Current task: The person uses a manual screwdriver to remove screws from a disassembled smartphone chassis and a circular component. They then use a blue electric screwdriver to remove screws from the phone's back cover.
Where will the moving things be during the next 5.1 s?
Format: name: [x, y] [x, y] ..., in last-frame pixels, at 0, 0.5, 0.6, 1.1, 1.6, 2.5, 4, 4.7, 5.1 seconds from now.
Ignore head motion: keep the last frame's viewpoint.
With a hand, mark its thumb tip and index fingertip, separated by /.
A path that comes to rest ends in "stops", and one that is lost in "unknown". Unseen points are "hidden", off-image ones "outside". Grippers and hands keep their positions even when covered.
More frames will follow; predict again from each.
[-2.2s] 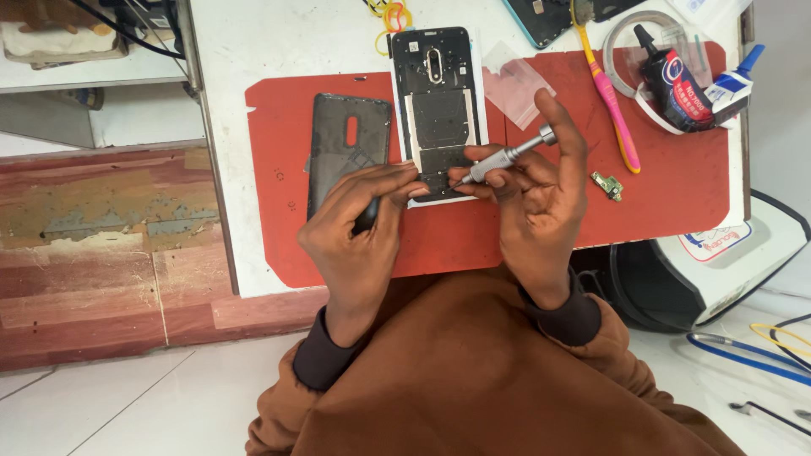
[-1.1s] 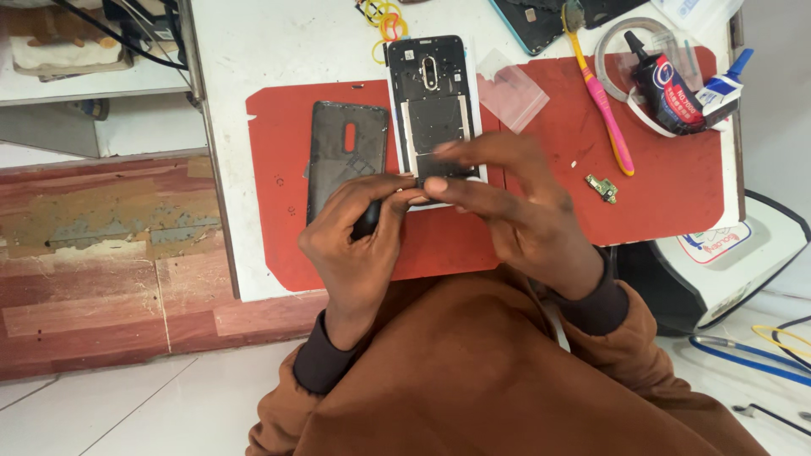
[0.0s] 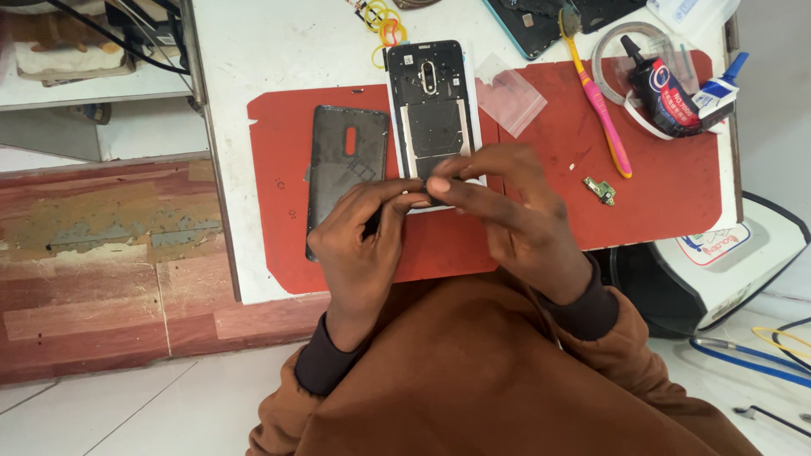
silver precision screwdriver: [431, 187] [434, 187] [429, 186] [456, 189] [504, 166] [537, 163] [525, 189] [524, 187] [512, 190]
left hand: [402, 189]/[410, 182] [399, 188]/[407, 184] [397, 189]/[405, 187] [397, 189]/[404, 179] [415, 198]/[421, 190] [382, 188]/[397, 179] [400, 186]/[405, 183] stops
right hand: [481, 198]/[436, 186] [481, 191]/[438, 178] [483, 191]/[437, 182] [468, 189]/[446, 167] [493, 183]/[559, 115] [527, 168]/[599, 113] [531, 190]/[555, 153] [531, 188]/[560, 149] [496, 196]/[526, 160]

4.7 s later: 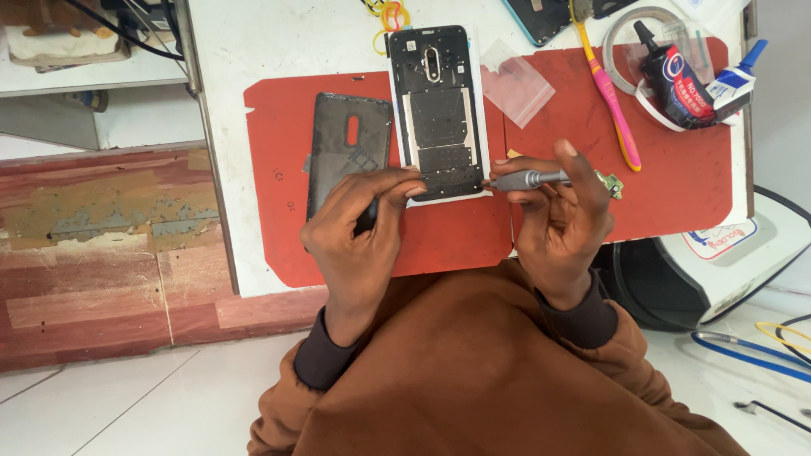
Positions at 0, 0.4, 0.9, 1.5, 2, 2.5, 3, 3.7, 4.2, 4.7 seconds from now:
silver precision screwdriver: [530, 180] [517, 183] [494, 187] [501, 182] [498, 177] [504, 176] [517, 169] [507, 184] [522, 172] [494, 177]
left hand: [402, 179]/[409, 175] [403, 177]/[410, 176] [387, 174]/[395, 172] [434, 190]/[447, 184] [455, 206]/[457, 200] [455, 204]/[450, 199] [452, 201]/[455, 197] [449, 199]/[454, 194] [456, 204]/[449, 162] [455, 203]/[450, 163]
right hand: [537, 181]/[568, 141] [501, 189]/[532, 153] [529, 191]/[497, 167] [533, 182]/[504, 154] [521, 179]/[493, 146] [502, 178]/[511, 129] [500, 186]/[568, 119] [493, 194]/[549, 143] [516, 175]/[569, 129] [501, 187]/[510, 139]

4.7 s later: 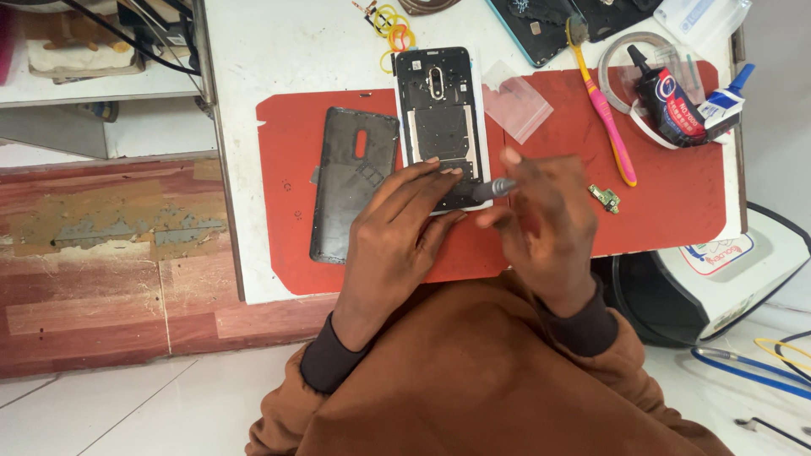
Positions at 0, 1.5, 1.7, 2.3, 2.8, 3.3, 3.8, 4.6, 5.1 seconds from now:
silver precision screwdriver: [497, 187] hidden hidden [484, 191] [522, 167] [593, 204] hidden hidden hidden
round speaker magnet covered in screws: [427, 3] [427, 3] [432, 2] [417, 16] [445, 102] [466, 145] [454, 155] [458, 138] [445, 139]
left hand: [459, 213]/[454, 173] [420, 32]/outside [436, 20]/[415, 2] [422, 59]/[398, 6] [453, 137]/[428, 35] [478, 197]/[464, 86] [469, 199]/[453, 106] [459, 196]/[463, 107] [447, 191]/[459, 116]
right hand: [503, 198]/[512, 151] [500, 199]/[451, 177] [496, 198]/[458, 183] [482, 189]/[473, 155] [509, 173]/[549, 120] [520, 175]/[539, 162] [483, 166]/[498, 156] [482, 228]/[492, 216] [444, 240]/[445, 224]

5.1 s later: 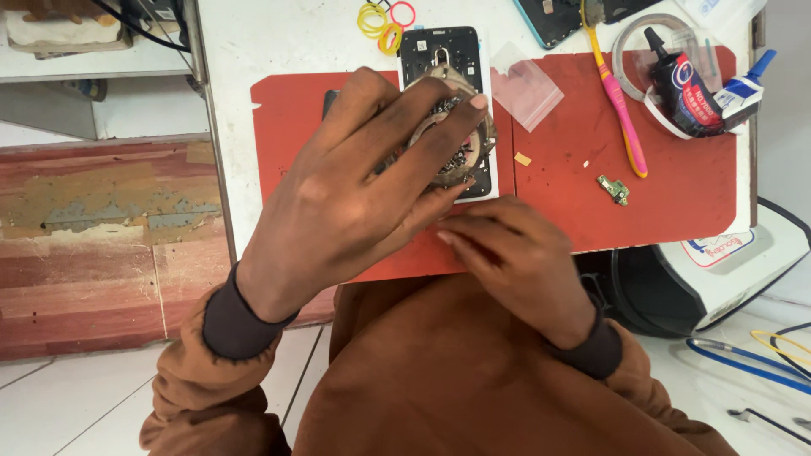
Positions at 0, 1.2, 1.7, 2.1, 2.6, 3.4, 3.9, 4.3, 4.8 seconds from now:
silver precision screwdriver: hidden [535, 194] [531, 192] [542, 203] [541, 207] [538, 196] [546, 211] [555, 212] [562, 213]
round speaker magnet covered in screws: [450, 137] [451, 160] [452, 162] [450, 161] [444, 159] [451, 170] [452, 167] [455, 171] [466, 184]
left hand: [449, 188]/[464, 111] [454, 185]/[488, 85] [456, 200]/[482, 103] [459, 203]/[472, 107] [459, 203]/[482, 125] [471, 208]/[479, 146] [465, 204]/[480, 143] [476, 209]/[484, 154] [478, 217]/[496, 165]
right hand: [445, 236]/[446, 220] [484, 178]/[501, 175] [486, 173]/[502, 171] [482, 178]/[501, 170] [485, 182]/[505, 180] [488, 176]/[509, 172] [486, 190]/[505, 182] [501, 185]/[517, 181] [503, 187]/[520, 184]

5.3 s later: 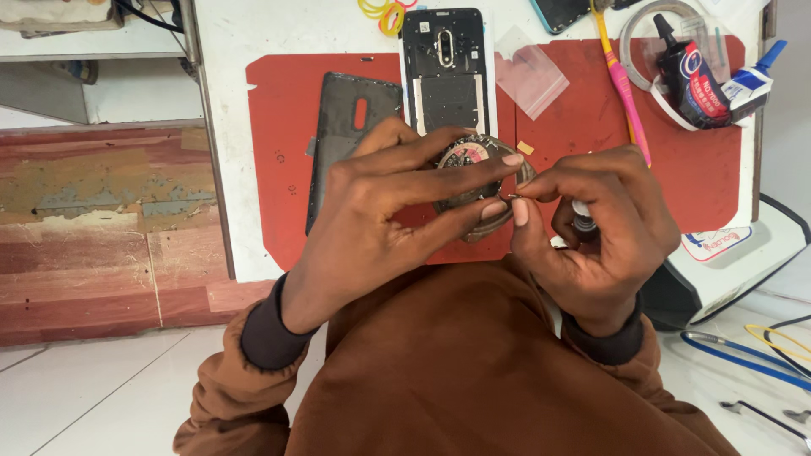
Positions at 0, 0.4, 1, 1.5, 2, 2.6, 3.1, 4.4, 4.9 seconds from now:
silver precision screwdriver: [582, 215] hidden hidden hidden [493, 169] [509, 172] [518, 170] hidden hidden
round speaker magnet covered in screws: [476, 177] [471, 181] [463, 179] [442, 173] [424, 168] [434, 174] [441, 175] [348, 59] outside
left hand: [487, 214]/[503, 161] [488, 215]/[504, 168] [473, 215]/[484, 144] [430, 206]/[464, 146] [414, 196]/[441, 138] [449, 202]/[454, 146] [464, 194]/[468, 145] [365, 75]/[352, 36] [341, 2]/outside
right hand: [519, 195]/[539, 188] [513, 192]/[531, 184] [491, 194]/[505, 189] [468, 199]/[483, 190] [449, 174]/[465, 160] [482, 173]/[482, 168] [487, 171]/[491, 163] [438, 210]/[447, 196] [433, 195]/[428, 173]

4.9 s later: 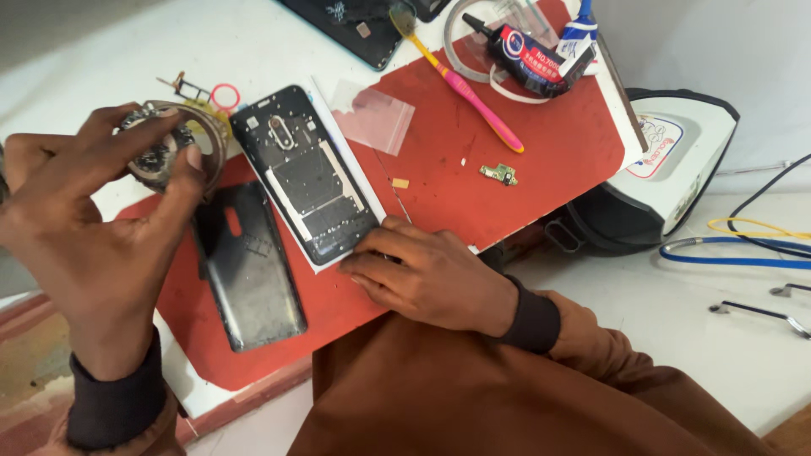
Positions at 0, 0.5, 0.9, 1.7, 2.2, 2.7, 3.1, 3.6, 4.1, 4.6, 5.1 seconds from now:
silver precision screwdriver: hidden [464, 206] [489, 156] [505, 147] [519, 156] [519, 159] [516, 151] [587, 195] [596, 292] [569, 336] [566, 343]
round speaker magnet covered in screws: [171, 146] [324, 109] [415, 125] [454, 117] [471, 117] [472, 121] [463, 118] [476, 115] [487, 211] [460, 273] [442, 276]
left hand: [193, 157]/[165, 124] [340, 138]/[329, 80] [430, 141]/[452, 55] [454, 140]/[458, 23] [466, 168]/[469, 57] [458, 150]/[475, 49] [457, 157]/[470, 70] [474, 171]/[483, 76] [483, 259]/[485, 177] [452, 305]/[447, 266] [463, 305]/[416, 257]
right hand: [361, 284]/[349, 266] [405, 219]/[417, 175] [432, 171]/[455, 78] [444, 166]/[469, 96] [443, 165]/[493, 92] [455, 159]/[504, 87] [442, 161]/[506, 65] [520, 181]/[557, 145] [498, 263]/[557, 241] [481, 288]/[523, 284] [483, 302]/[514, 290]

